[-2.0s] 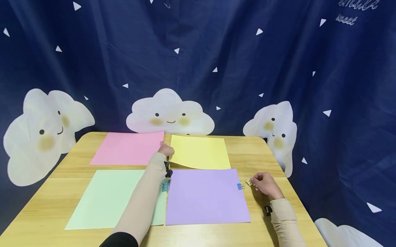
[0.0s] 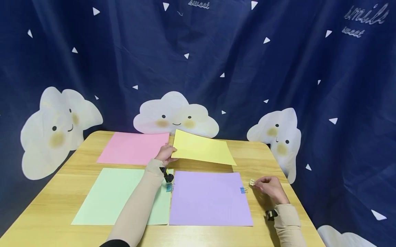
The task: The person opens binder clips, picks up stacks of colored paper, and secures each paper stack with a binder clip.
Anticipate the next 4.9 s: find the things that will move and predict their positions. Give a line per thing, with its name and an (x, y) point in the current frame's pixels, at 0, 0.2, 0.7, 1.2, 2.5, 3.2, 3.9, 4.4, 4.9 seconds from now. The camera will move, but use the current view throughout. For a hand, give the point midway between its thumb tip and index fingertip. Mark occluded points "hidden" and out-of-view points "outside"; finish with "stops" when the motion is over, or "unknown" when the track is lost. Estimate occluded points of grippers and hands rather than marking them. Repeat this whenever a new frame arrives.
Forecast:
yellow paper stack: (202, 149) (202, 149) (202, 147) (199, 147) (192, 147) (189, 148) (188, 151) stops
pale yellow binder clip: (252, 183) (251, 181) (250, 178) (249, 175) (238, 160) (235, 156) (230, 153) (228, 154) (226, 155)
left hand: (175, 149) (175, 148) (172, 146) (169, 147) (161, 148) (156, 149) (154, 152) stops
right hand: (255, 186) (255, 184) (254, 180) (252, 175) (240, 160) (238, 155) (233, 154) stops

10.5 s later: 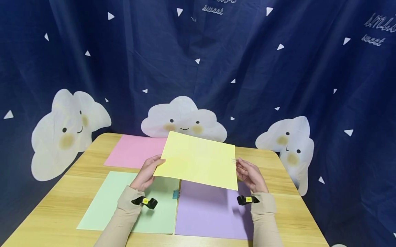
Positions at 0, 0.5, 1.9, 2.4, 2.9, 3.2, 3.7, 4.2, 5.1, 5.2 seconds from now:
right hand: (237, 160) (236, 160) (230, 162) (229, 163) (227, 163) stops

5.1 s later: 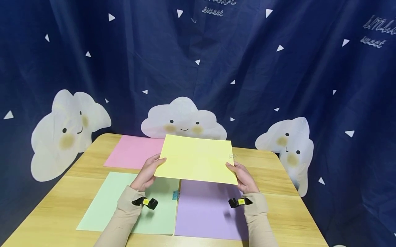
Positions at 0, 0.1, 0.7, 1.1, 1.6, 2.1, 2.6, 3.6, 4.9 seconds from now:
yellow paper stack: (197, 158) (197, 158) (198, 158) (200, 159) (203, 157) (206, 156) (207, 155) (210, 156) (211, 160)
pale yellow binder clip: (231, 156) (231, 156) (232, 156) (234, 156) (238, 154) (240, 153) stops
left hand: (165, 156) (165, 156) (165, 156) (167, 157) (170, 154) (174, 154) (176, 152) (179, 152) (181, 159)
right hand: (224, 162) (224, 162) (225, 162) (227, 162) (230, 160) (233, 158) (234, 157) (237, 156) (237, 160)

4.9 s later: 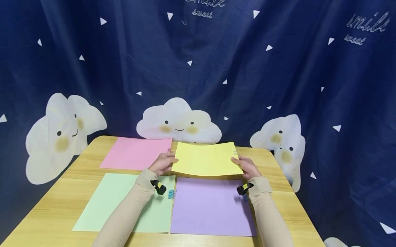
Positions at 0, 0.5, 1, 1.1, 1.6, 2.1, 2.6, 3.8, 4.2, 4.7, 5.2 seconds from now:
left hand: (175, 158) (176, 161) (176, 163) (176, 163) (176, 162) (176, 159) (176, 159) (166, 157) (157, 159) (154, 169) (152, 173)
right hand: (231, 158) (231, 159) (231, 160) (231, 160) (231, 161) (232, 160) (233, 158) (238, 158) (237, 161) (230, 173) (226, 182)

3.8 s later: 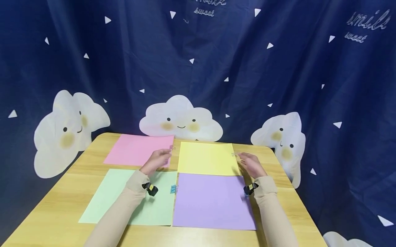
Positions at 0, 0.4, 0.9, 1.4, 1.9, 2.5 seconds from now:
left hand: (169, 153) (159, 155) (157, 165) (155, 168) (152, 169) unknown
right hand: (239, 155) (238, 158) (231, 169) (227, 178) (224, 179) unknown

